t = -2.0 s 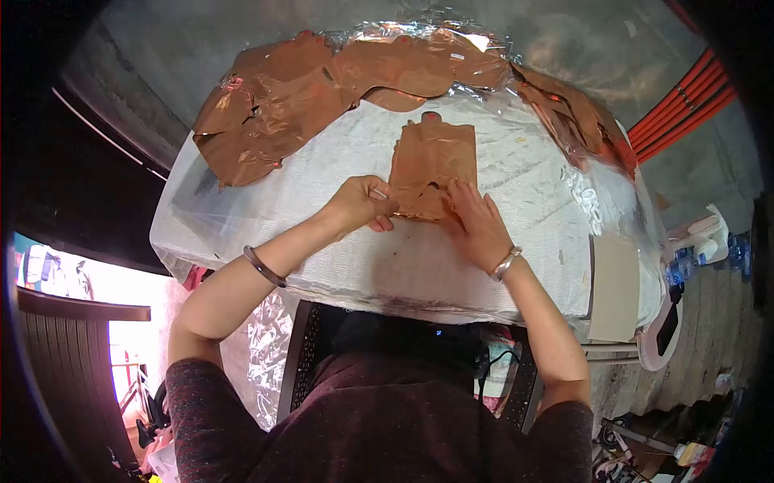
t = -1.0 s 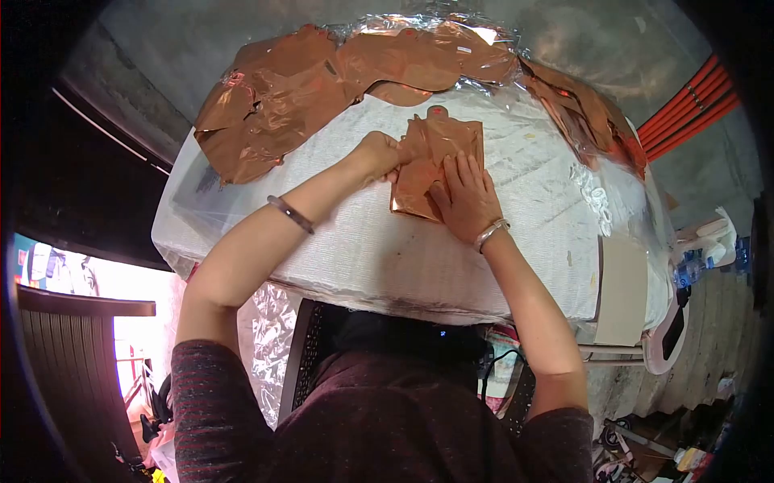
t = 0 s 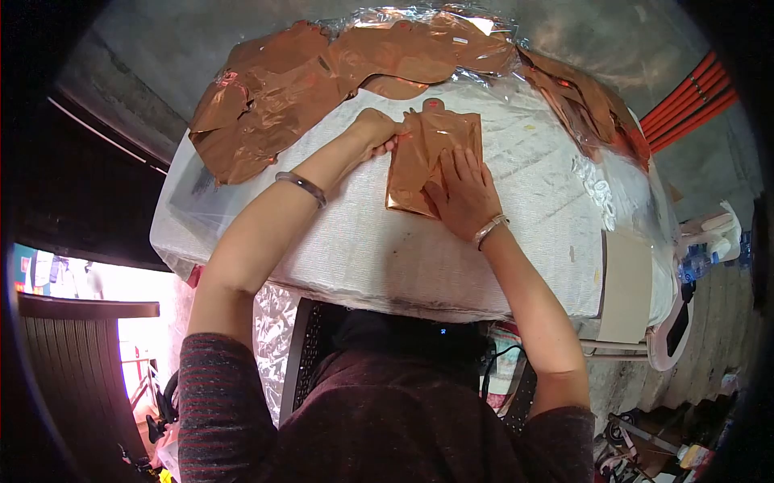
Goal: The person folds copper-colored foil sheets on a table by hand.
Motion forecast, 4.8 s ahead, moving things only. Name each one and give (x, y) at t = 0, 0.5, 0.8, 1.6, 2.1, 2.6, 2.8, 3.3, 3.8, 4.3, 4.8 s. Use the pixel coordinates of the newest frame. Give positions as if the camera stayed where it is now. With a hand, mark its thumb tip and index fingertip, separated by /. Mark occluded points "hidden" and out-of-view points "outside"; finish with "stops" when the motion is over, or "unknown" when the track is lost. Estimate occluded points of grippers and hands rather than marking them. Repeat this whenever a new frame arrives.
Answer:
left hand: (409, 130)/(399, 137) (409, 128)/(399, 132) (410, 148)/(396, 154) (405, 170)/(394, 179) (403, 186)/(393, 197) (405, 150)/(400, 159) (402, 145)/(394, 153) (403, 134)/(392, 143) (406, 143)/(394, 157) (395, 171)/(384, 168) (427, 169)/(425, 141)

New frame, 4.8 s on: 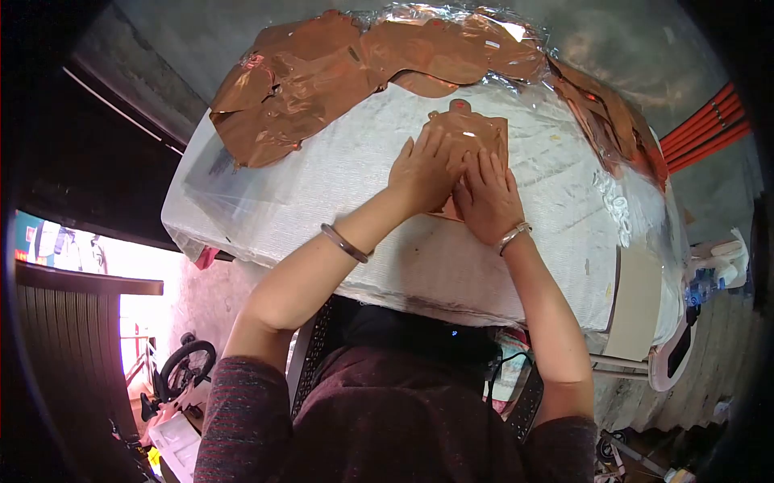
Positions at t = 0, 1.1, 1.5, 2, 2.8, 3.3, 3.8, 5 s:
left hand: (453, 170)/(453, 141) (439, 180)/(440, 145) (441, 178)/(440, 144) (439, 189)/(442, 151) stops
right hand: (460, 186)/(471, 154) (490, 156)/(504, 134) (459, 181)/(475, 148) (516, 159)/(518, 162) (512, 163)/(512, 175) (498, 155)/(503, 167) (496, 192)/(504, 197) (459, 169)/(481, 142)

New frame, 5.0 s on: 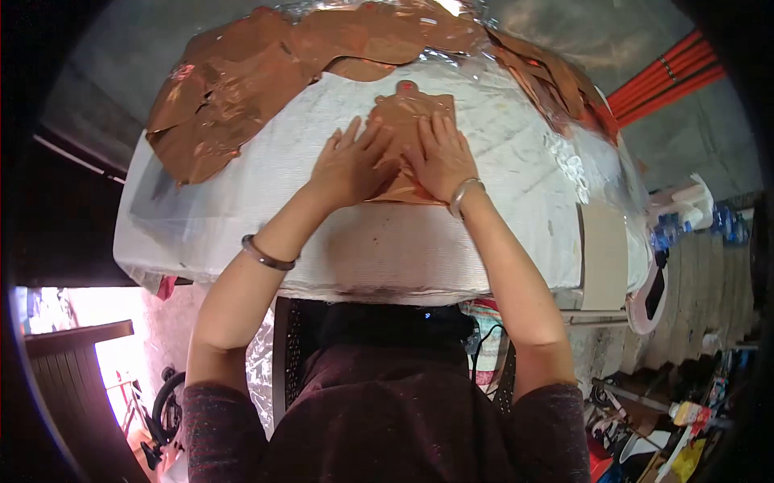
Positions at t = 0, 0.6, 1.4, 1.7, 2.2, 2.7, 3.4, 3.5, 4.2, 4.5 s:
left hand: (392, 169)/(387, 131) (352, 164)/(355, 170) (373, 154)/(374, 147) (370, 147)/(368, 144) (373, 163)/(369, 160) (370, 152)/(368, 157) (379, 146)/(378, 142) (379, 145)/(377, 141) (381, 154)/(377, 136) (371, 150)/(370, 141)

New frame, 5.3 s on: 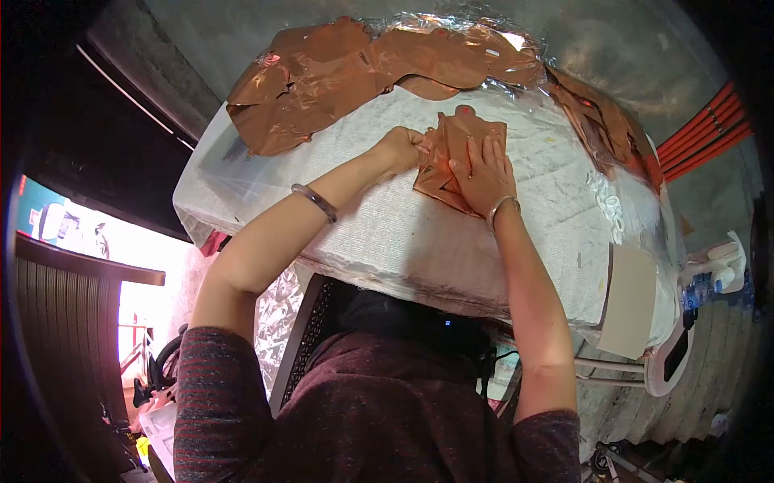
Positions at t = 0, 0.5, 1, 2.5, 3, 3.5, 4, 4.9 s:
left hand: (427, 160)/(436, 154) (422, 157)/(426, 157) (432, 156)/(425, 157) (438, 132)/(422, 138) (439, 124)/(423, 136) (431, 142)/(422, 145) (432, 156)/(417, 167) (434, 147)/(423, 161)

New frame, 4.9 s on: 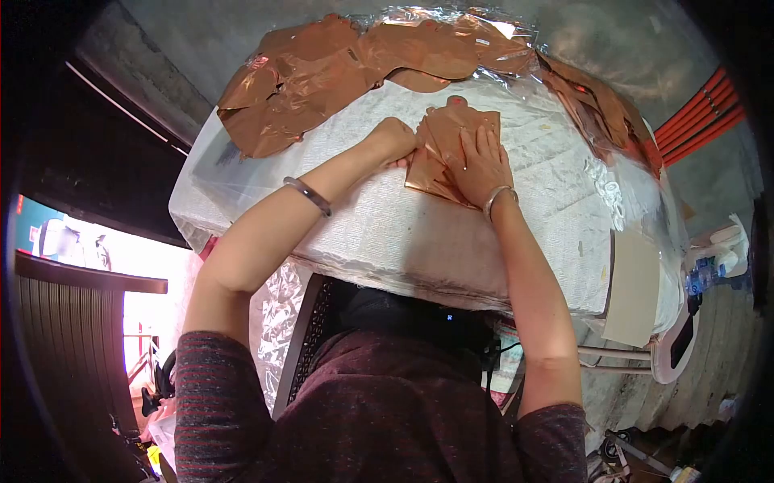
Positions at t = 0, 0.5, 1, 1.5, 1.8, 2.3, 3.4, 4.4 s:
left hand: (427, 140)/(417, 154) (422, 176)/(410, 178) (421, 169)/(415, 175) (425, 147)/(415, 161) (421, 141)/(414, 152) (427, 164)/(414, 173) (417, 163)/(413, 159) (414, 155)/(417, 154)

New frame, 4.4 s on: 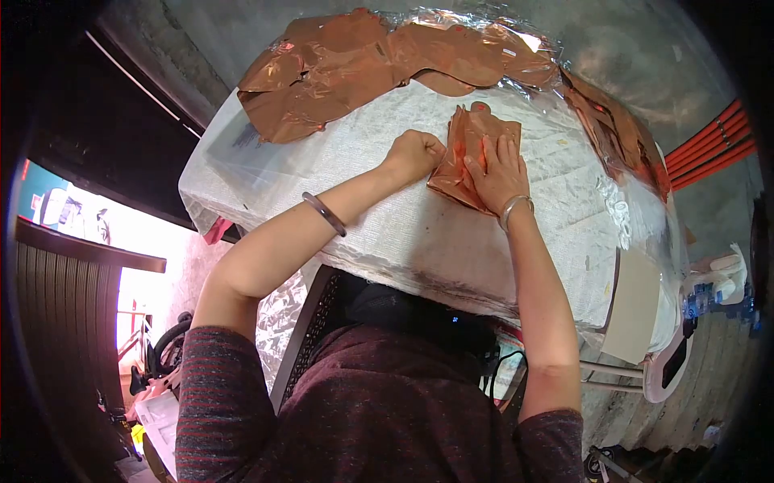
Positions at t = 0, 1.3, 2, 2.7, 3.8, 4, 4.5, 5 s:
left hand: (435, 157)/(439, 156) (440, 162)/(441, 153) (436, 169)/(444, 140) (453, 166)/(466, 148) (456, 177)/(473, 150) (457, 176)/(472, 148) (457, 177)/(472, 145) (445, 158)/(455, 124)

